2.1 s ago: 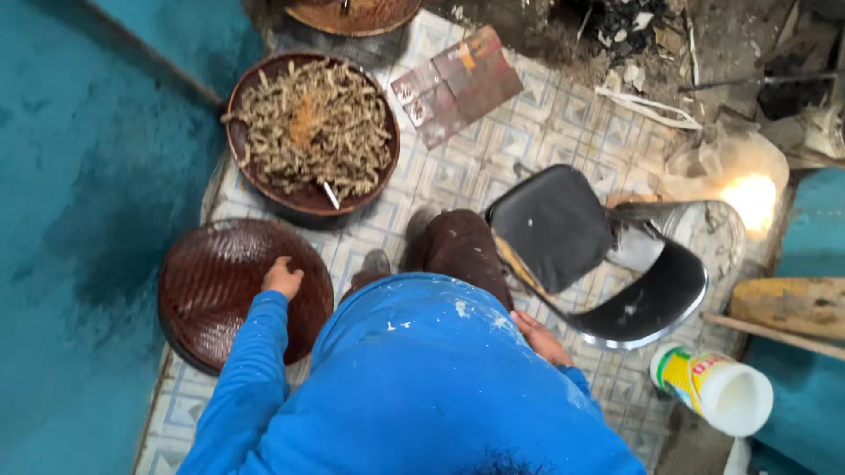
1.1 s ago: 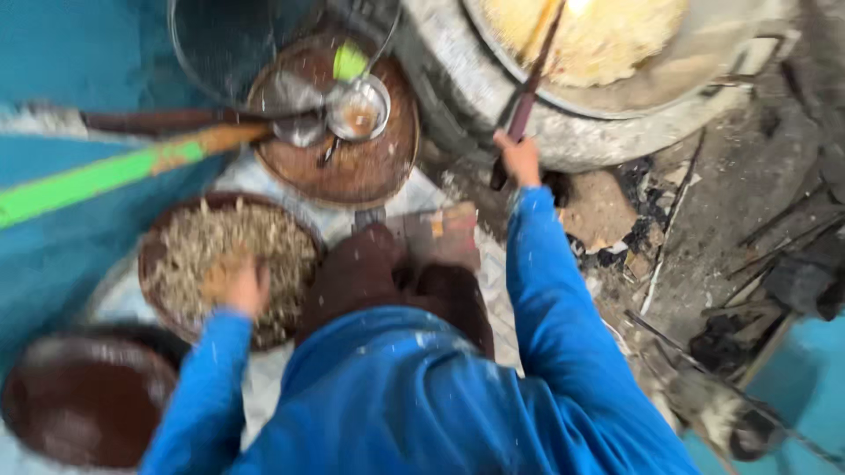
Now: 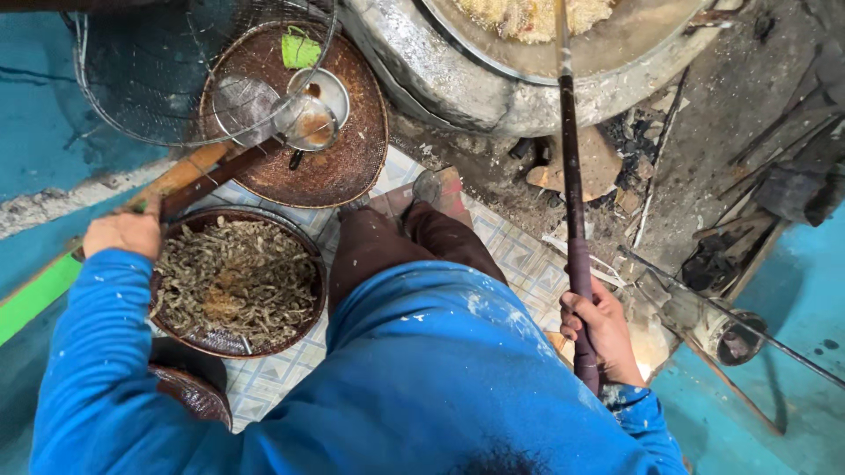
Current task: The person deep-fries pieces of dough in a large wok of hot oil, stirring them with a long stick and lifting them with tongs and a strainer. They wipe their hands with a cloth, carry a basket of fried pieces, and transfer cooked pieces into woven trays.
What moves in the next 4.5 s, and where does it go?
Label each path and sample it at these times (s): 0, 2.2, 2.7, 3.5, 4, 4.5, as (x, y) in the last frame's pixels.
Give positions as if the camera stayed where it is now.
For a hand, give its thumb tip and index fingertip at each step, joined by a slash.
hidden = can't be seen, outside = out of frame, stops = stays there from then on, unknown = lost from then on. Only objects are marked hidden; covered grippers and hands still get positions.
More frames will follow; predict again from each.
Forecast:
long metal ladle with purple grip: (570, 158) (241, 145) (141, 181) stops
small round strainer with long wooden handle: (227, 169) (337, 322) (352, 301) (406, 240) (400, 210) (364, 207)
left hand: (165, 192)/(139, 197) (381, 431)/(356, 426) (357, 431)/(332, 416) (459, 318)/(435, 308) (365, 277)/(396, 269) (364, 244)/(412, 229)
right hand: (563, 298)/(562, 271) (131, 154)/(145, 164) (444, 238)/(443, 229) (450, 302)/(442, 312) (461, 291)/(447, 271) (424, 284)/(410, 254)

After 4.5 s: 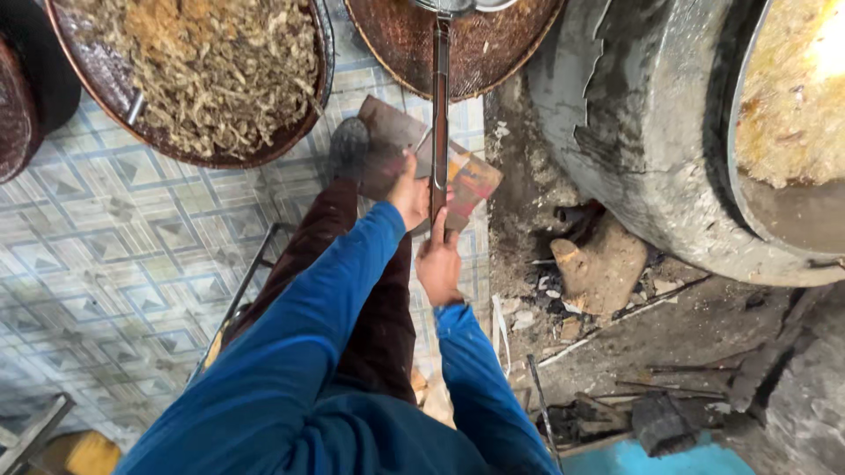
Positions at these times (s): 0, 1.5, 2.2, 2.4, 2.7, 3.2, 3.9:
small round strainer with long wooden handle: (440, 99) (843, 248) outside outside outside (816, 18) (830, 17)
left hand: (404, 134)/(457, 173) (298, 93)/(272, 73) (363, 197)/(326, 184) (366, 172)/(330, 145) (411, 82)/(385, 34) (601, 139)/(594, 112) (535, 104)/(522, 76)
right hand: (422, 236)/(446, 192) (723, 284)/(766, 275) (821, 119)/(828, 98) (823, 99)/(830, 74) (802, 79)/(809, 55) (688, 116)/(701, 106) (710, 130)/(737, 100)

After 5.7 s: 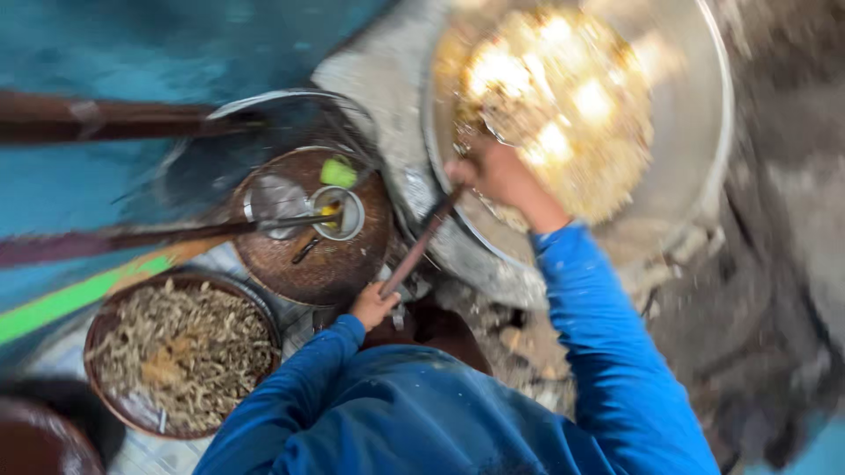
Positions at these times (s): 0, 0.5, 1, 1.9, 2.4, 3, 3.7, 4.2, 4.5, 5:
small round strainer with long wooden handle: (440, 218) (430, 227) (448, 214) (441, 219) (442, 222) (451, 213) (487, 267) (481, 247) (470, 220) (475, 239)
black tongs: hidden hidden (647, 201) (550, 200) (572, 198) (566, 242) (532, 170) (534, 140) (565, 186) (567, 207)
left hand: (408, 288)/(400, 282) (409, 286)/(400, 277) (382, 295)/(371, 279) (371, 307)/(365, 300) (371, 293)/(364, 296) (393, 288)/(378, 279) (443, 342)/(442, 354) (441, 329)/(440, 332) (428, 311)/(434, 310) (419, 317)/(422, 315)

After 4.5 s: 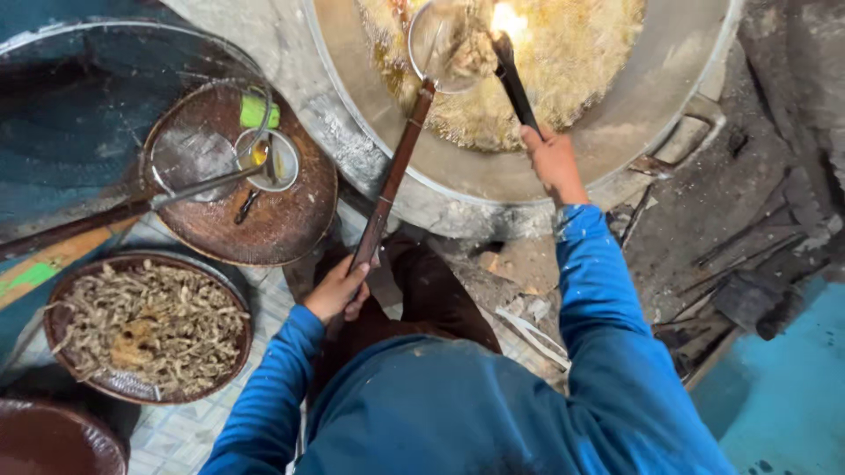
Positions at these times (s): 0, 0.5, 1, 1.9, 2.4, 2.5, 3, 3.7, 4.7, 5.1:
small round strainer with long wooden handle: (403, 152) (412, 174) (410, 174) (407, 165) (408, 162) (405, 168) (407, 164) (396, 156) (384, 96) (430, 128)
black tongs: (515, 87) (521, 115) (516, 129) (521, 107) (541, 110) (532, 115) (581, 93) (521, 116) (555, 150) (550, 135)
left hand: (366, 269)/(376, 265) (357, 277)/(365, 272) (355, 278)/(361, 266) (350, 276)/(354, 259) (352, 273)/(353, 264) (350, 268)/(353, 265) (346, 272)/(352, 254) (342, 261)/(346, 252) (348, 204)/(340, 156) (368, 210)/(376, 161)
right hand: (521, 124)/(519, 134) (519, 151)/(524, 155) (512, 159)/(540, 140) (522, 141)/(516, 159) (535, 152)/(529, 154) (530, 156)/(524, 158) (553, 146)/(547, 142) (523, 150)/(519, 161) (544, 177)/(542, 185) (537, 154)/(563, 167)

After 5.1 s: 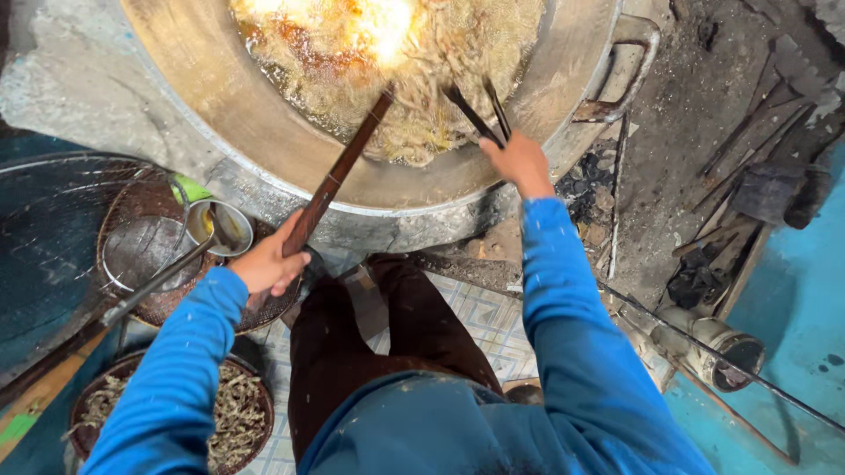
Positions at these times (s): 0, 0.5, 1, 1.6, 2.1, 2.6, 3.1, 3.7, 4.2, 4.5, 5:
small round strainer with long wooden handle: (350, 156) (354, 156) (310, 181) (313, 185) (311, 184) (291, 182) (288, 191) (369, 118) (384, 26) (369, 63) (346, 189)
black tongs: (483, 115) (496, 59) (474, 81) (400, 107) (410, 104) (392, 96) (371, 88) (545, 119) (554, 174) (529, 160) (446, 68)
left hand: (312, 262)/(307, 207) (316, 297)/(305, 246) (306, 342)/(278, 305) (312, 346)/(284, 301) (311, 335)/(284, 289) (290, 341)/(264, 297) (286, 345)/(257, 306) (379, 166)/(390, 188) (401, 93)/(396, 117) (367, 187)/(360, 195) (334, 312)/(323, 317)
right hand: (475, 141)/(509, 142) (494, 99)/(498, 99) (463, 95)/(473, 108) (413, 137)/(433, 133) (424, 132)/(428, 147) (401, 126)/(405, 147) (391, 136)/(399, 123) (532, 167)/(550, 162) (546, 217)/(577, 204) (528, 190)/(545, 171) (465, 106)/(466, 122)

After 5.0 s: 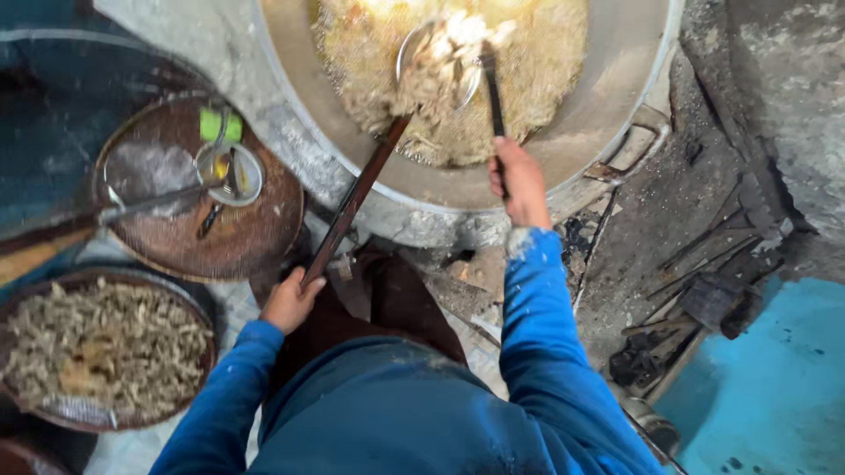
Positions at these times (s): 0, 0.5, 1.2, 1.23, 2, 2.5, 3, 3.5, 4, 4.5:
black tongs: (494, 95) (460, 85) (480, 107) (469, 104) (504, 99) (486, 71) (501, 105) (513, 112) (508, 121) (478, 109)
left hand: (324, 279)/(310, 282) (324, 276)/(310, 273) (320, 268)/(306, 260) (320, 268)/(306, 261) (319, 267)/(311, 270) (317, 262)/(304, 255) (317, 262)/(309, 265) (318, 258)/(308, 261) (316, 260)/(305, 265) (306, 260)/(291, 251)
right hand: (499, 132)/(496, 145) (470, 127)/(468, 136) (465, 131)/(486, 142) (461, 127)/(485, 140) (492, 136)/(487, 144) (487, 106)/(481, 125) (499, 126)/(500, 131) (507, 121)/(505, 130) (489, 144)/(523, 131) (496, 150)/(507, 135)

